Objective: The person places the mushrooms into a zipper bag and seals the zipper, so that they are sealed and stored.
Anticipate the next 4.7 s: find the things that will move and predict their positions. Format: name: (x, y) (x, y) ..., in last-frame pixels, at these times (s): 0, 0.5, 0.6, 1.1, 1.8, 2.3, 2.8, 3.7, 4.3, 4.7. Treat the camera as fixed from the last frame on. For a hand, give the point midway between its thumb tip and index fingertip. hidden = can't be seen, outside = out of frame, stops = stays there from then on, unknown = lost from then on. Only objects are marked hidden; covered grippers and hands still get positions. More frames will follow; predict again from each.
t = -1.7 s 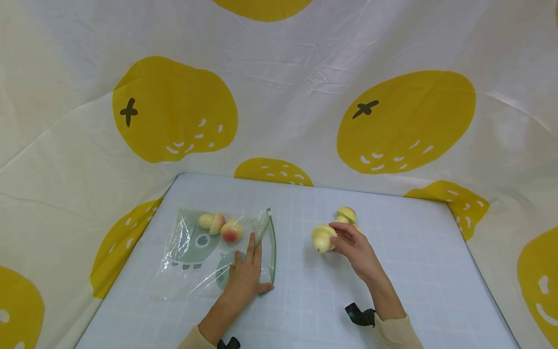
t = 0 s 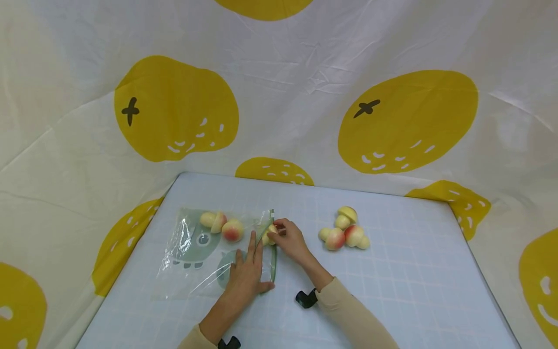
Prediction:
cream toy mushroom with red-tipped cap: (270, 235) (257, 235) (255, 235) (246, 234) (230, 233) stops
right hand: (269, 230) (268, 233) (268, 234) (264, 232) (250, 231) (269, 232) (289, 231) (335, 229) (367, 226) (372, 226)

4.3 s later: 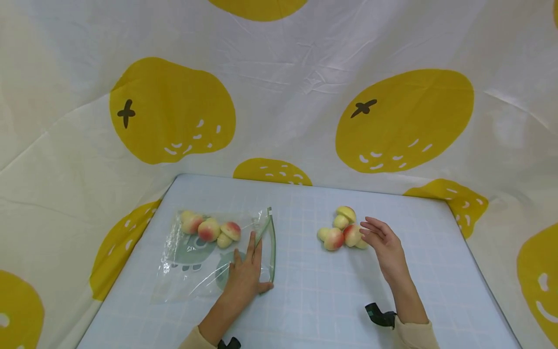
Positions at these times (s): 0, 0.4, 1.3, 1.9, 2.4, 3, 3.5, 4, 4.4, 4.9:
cream toy mushroom with red-tipped cap: (353, 236) (353, 236) (353, 236) (354, 236) (353, 235) (354, 235) (356, 234) (352, 229) (337, 227) (312, 228)
right hand: (366, 226) (370, 225) (368, 229) (360, 232) (359, 233) (361, 233) (363, 231) (358, 227) (342, 226) (314, 228)

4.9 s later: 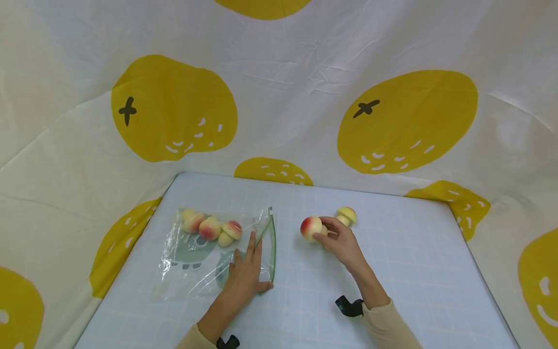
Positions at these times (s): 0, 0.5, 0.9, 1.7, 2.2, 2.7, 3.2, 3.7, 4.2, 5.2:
cream toy mushroom with red-tipped cap: (313, 229) (292, 230) (277, 236) (269, 236) (263, 235) (253, 226) (247, 225) (242, 226) stops
right hand: (316, 228) (292, 229) (277, 235) (268, 235) (266, 238) (267, 233) (262, 233) (255, 237) (270, 237) (308, 231)

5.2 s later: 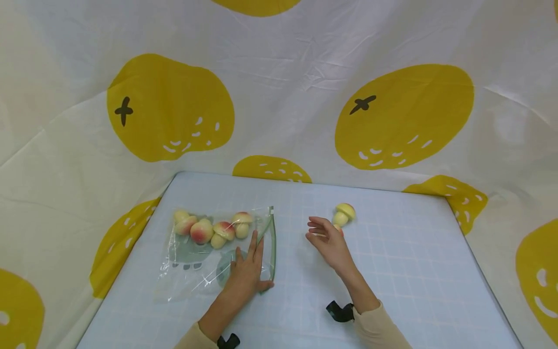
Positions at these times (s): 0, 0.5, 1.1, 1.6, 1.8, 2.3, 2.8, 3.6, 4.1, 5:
cream toy mushroom with red-tipped cap: (330, 234) (330, 234) (330, 234) (330, 234) (329, 234) (330, 234) (330, 235) (328, 235) (316, 234) (284, 235)
right hand: (307, 228) (333, 224) (341, 226) (339, 229) (338, 230) (334, 232) (334, 232) (333, 233) (320, 231) (286, 232)

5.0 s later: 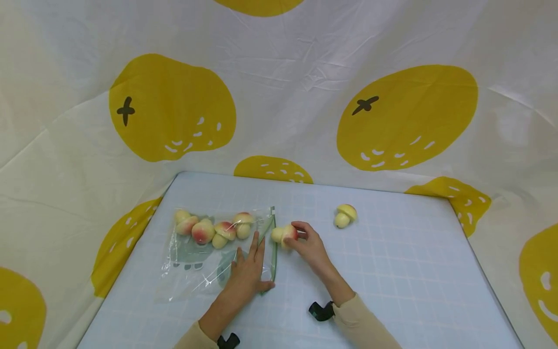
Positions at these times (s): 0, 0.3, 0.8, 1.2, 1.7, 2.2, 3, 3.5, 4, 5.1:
cream toy mushroom with red-tipped cap: (285, 236) (278, 239) (271, 239) (264, 241) (249, 239) (244, 240) stops
right hand: (287, 233) (279, 235) (270, 236) (266, 236) (265, 236) (261, 238) (276, 234) (293, 232) (311, 230) (347, 210)

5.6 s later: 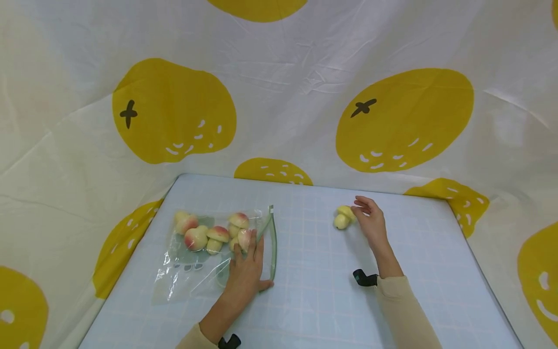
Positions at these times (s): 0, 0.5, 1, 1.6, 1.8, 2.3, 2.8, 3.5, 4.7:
cream toy mushroom with yellow cap: (344, 216) (344, 217) (344, 217) (343, 217) (340, 218) (329, 222) (310, 228) (284, 231) (267, 235)
right hand: (355, 203) (351, 208) (348, 210) (347, 211) (345, 213) (333, 217) (313, 221) (283, 225) (266, 234)

